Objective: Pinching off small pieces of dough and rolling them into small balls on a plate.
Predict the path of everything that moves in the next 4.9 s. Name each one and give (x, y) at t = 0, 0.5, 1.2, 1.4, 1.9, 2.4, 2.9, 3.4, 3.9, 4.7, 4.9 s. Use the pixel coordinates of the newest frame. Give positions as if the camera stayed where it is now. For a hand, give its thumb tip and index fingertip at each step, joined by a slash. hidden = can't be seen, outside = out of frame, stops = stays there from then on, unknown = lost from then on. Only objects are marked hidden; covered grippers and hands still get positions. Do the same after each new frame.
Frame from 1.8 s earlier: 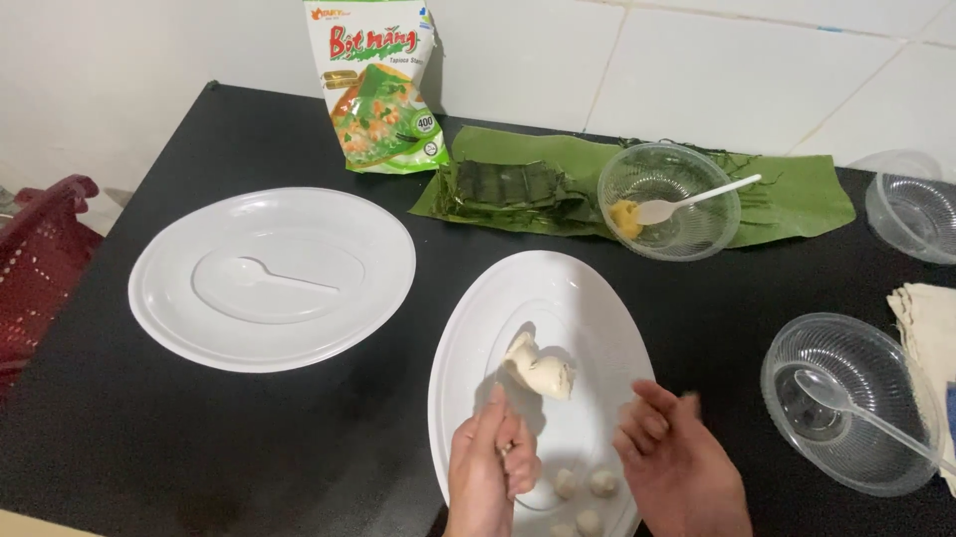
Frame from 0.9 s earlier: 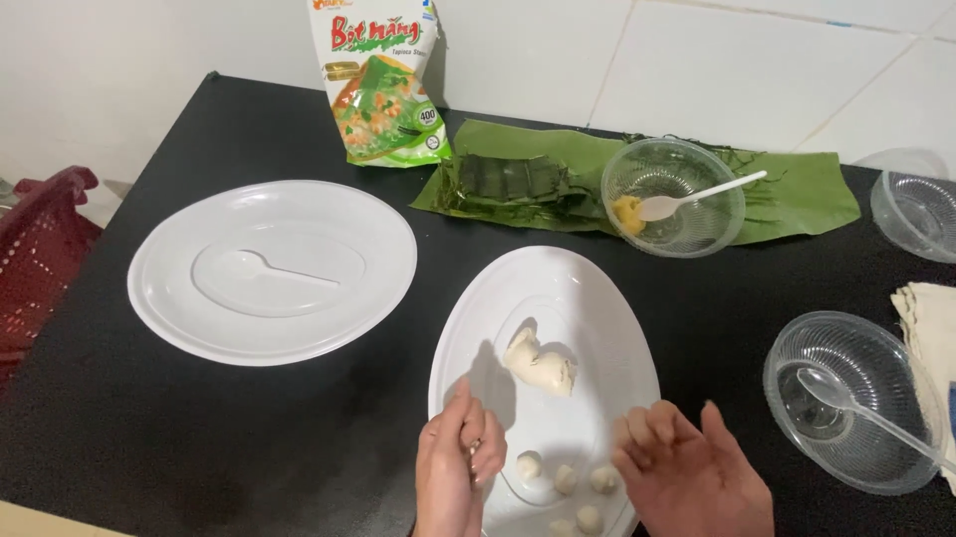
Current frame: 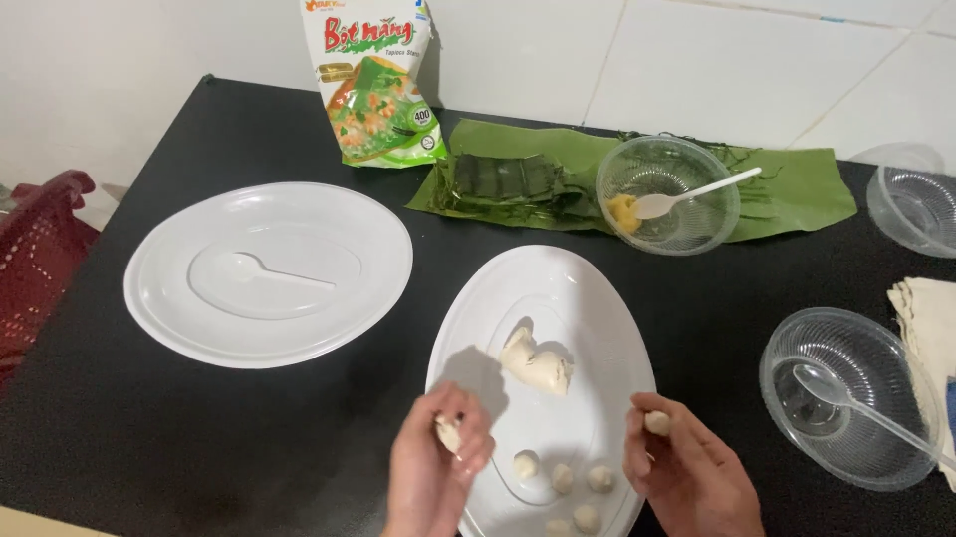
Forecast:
small lump of white dough: (448, 433) (439, 424) (425, 413) (421, 410) (415, 409) (441, 419) (451, 414) stops
small white dough ball: (657, 422) (629, 424) (573, 428) (576, 436) (608, 439) (629, 435) (644, 432) (650, 441) (669, 445) (614, 452) (614, 452)
left hand: (447, 385)/(447, 420) (448, 382)/(447, 432) (414, 374)/(415, 448) (419, 378)/(424, 397) (394, 375)/(433, 401) (434, 376)/(451, 404) (442, 381)/(462, 396) (446, 381)/(466, 398) (447, 383)/(467, 400) (450, 381)/(470, 399) (451, 383)/(470, 409)
right hand: (672, 422)/(637, 400) (623, 431)/(615, 410) (576, 435)/(580, 435) (575, 445)/(578, 442) (612, 446)/(586, 424) (643, 440)/(619, 427) (657, 438)/(639, 410) (676, 443)/(653, 416) (662, 449)/(661, 428) (641, 466)/(626, 433) (614, 490)/(620, 440)

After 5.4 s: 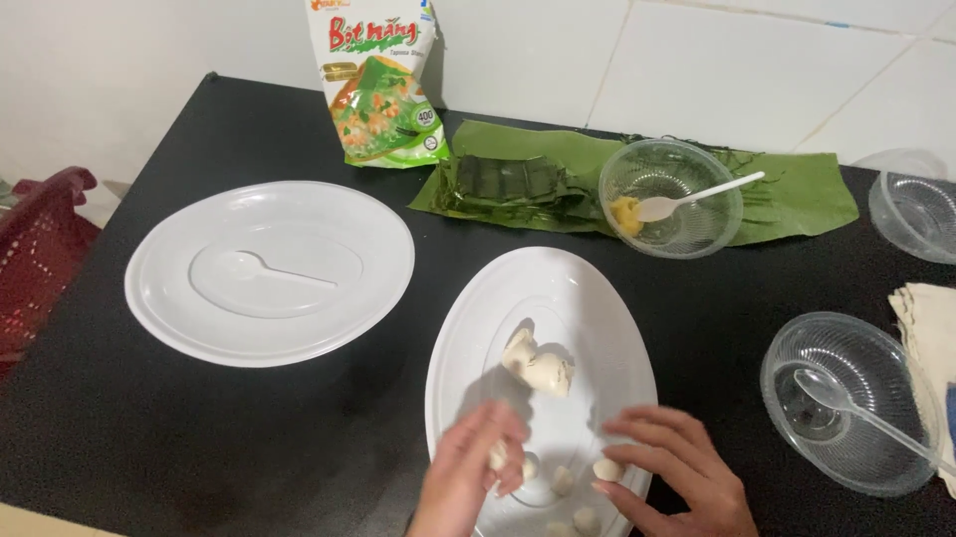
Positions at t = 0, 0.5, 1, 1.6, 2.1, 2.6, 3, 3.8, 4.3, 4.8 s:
small lump of white dough: (497, 453) hidden hidden (550, 469) (499, 444) (489, 439) (483, 438) (474, 433) (461, 452) (468, 450)
small white dough ball: (606, 470) (576, 480) (566, 484) (595, 484) (638, 452) (627, 443) (620, 437) (705, 476) (670, 469) (627, 483)
left hand: (516, 418)/(535, 448) (576, 452)/(552, 510) (559, 449)/(533, 507) (533, 431)/(544, 502) (496, 405)/(523, 417) (486, 397)/(508, 415) (479, 391)/(504, 407) (471, 390)/(488, 411) (459, 391)/(443, 452) (469, 392)/(492, 391)
right hand: (594, 484)/(602, 454) (559, 489)/(564, 459) (542, 495)/(555, 453) (579, 488)/(591, 464) (635, 439)/(611, 444) (661, 406)/(661, 454) (629, 426)/(613, 382) (737, 431)/(697, 472) (673, 470)/(636, 437) (599, 486)/(612, 467)

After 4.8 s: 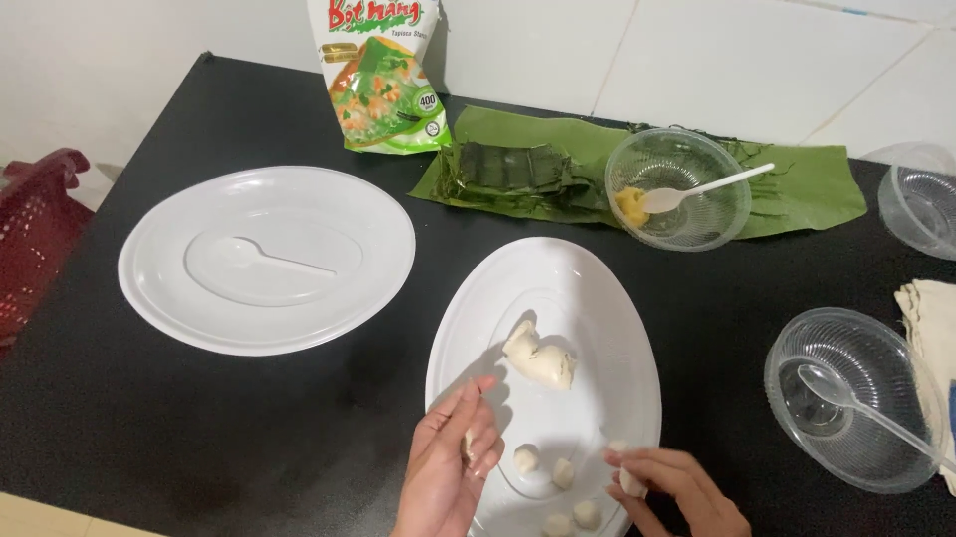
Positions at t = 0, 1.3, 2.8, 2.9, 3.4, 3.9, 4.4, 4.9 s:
small lump of white dough: (469, 445) hidden hidden hidden (511, 458) (449, 442) hidden hidden
small white dough ball: (632, 480) (592, 489) stops
small white dough ball: (557, 525) (557, 525) (555, 510) (553, 512) (598, 496) (655, 452) (639, 456) (671, 452)
left hand: (471, 386)/(494, 384) (477, 404)/(457, 484) (551, 472)/(519, 523) (550, 475)/(517, 524) (485, 419)/(510, 487) (447, 396)/(478, 401) (524, 406)/(468, 453) (533, 440)/(477, 426)
right hand: (602, 483)/(616, 464) (612, 520)/(584, 487) (531, 511)/(543, 488) (533, 512)/(542, 490) (579, 499)/(591, 470) (650, 452)/(628, 428) (637, 455)/(625, 437) (669, 445)/(652, 434)

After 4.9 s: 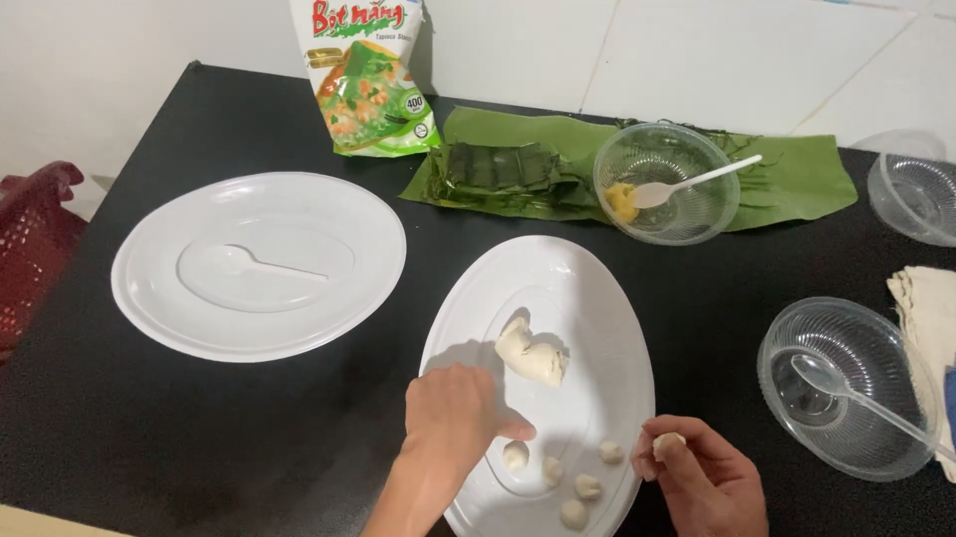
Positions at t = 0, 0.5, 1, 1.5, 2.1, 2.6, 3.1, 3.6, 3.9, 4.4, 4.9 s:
small lump of white dough: hidden hidden (456, 398) (462, 398) (470, 399) (471, 398) (472, 397) (467, 394) (465, 399) (461, 407) (464, 426)
small white dough ball: (668, 445) (677, 443) (681, 442) (681, 445) (672, 440) (676, 442) (644, 435) (637, 425) (643, 446) (689, 459) (620, 467)
left hand: (530, 436)/(473, 424) (485, 373)/(518, 398) (454, 364)/(458, 369) (457, 363)/(445, 406) (469, 375)/(460, 384) (426, 350)/(435, 428) (444, 350)/(456, 379) (456, 356)/(462, 373) (438, 370)/(420, 428) (452, 367)/(465, 368) (456, 374)/(482, 365)
right hand: (665, 438)/(648, 427) (676, 438)/(656, 431) (686, 434)/(658, 434) (689, 437)/(662, 440) (685, 434)/(653, 421) (686, 434)/(657, 428) (647, 437)/(628, 411) (671, 414)/(632, 402) (648, 446)/(644, 426) (683, 464)/(683, 437) (563, 515)/(553, 492)

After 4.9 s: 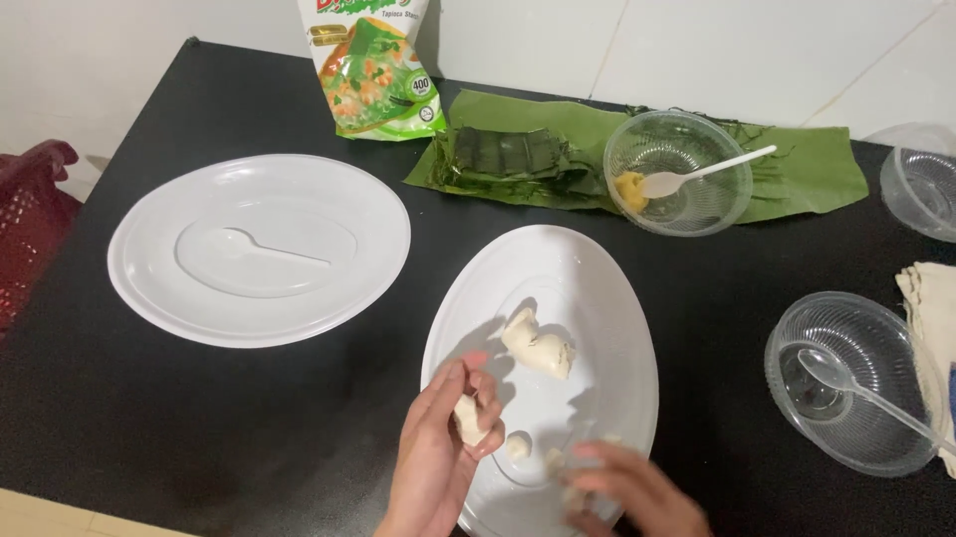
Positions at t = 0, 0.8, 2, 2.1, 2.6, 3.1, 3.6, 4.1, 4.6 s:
small lump of white dough: (469, 419) hidden hidden hidden (504, 474) (504, 483) (506, 481) (516, 483) (527, 484)
small white dough ball: (628, 462) (536, 470) stops
small white dough ball: (517, 445) (518, 445) (556, 461) (557, 462) (559, 470) (563, 506) (565, 504) (559, 500) (573, 503)
left hand: (462, 366)/(488, 358) (511, 457)/(508, 448) (541, 451)/(570, 464) (549, 454)/(571, 466) (559, 463)/(583, 480) (571, 503)/(580, 509) (579, 500)/(590, 497) (553, 486)/(577, 512) (578, 480)/(592, 504)
right hand: (567, 510)/(558, 487) (568, 517)/(581, 467) (538, 478)/(554, 439) (537, 475)/(553, 441) (547, 499)/(554, 450) (569, 503)/(557, 491) (574, 490)/(559, 482) (581, 504)/(564, 469) (616, 481)/(597, 481)

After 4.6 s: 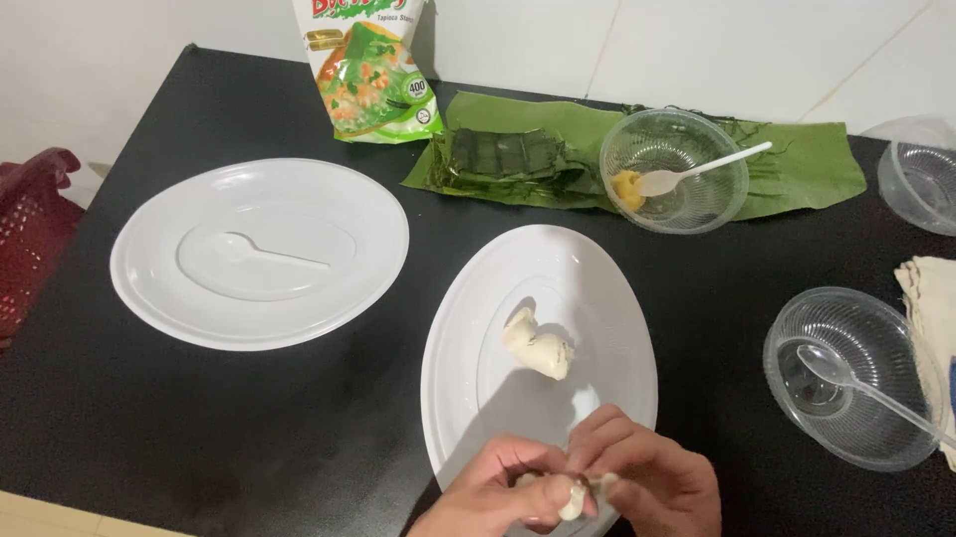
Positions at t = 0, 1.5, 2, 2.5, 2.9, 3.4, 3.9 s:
small lump of white dough: (526, 482) (492, 450) (485, 442) (478, 433) (470, 429) (505, 428) (540, 428)
small white dough ball: (572, 500) (549, 440) (540, 439) (531, 418) (510, 395) (574, 427) (584, 427)
left hand: (576, 477)/(591, 500) (556, 445)/(569, 427) (545, 432)/(551, 401) (520, 393)/(544, 398) (536, 408)/(545, 412) (574, 441)/(575, 422) (577, 415)/(578, 393)
right hand: (614, 477)/(595, 477) (639, 421)/(623, 417) (648, 429)/(654, 454) (653, 440)/(667, 458) (683, 439)/(691, 456) (700, 437)/(696, 458) (648, 452)/(638, 439)

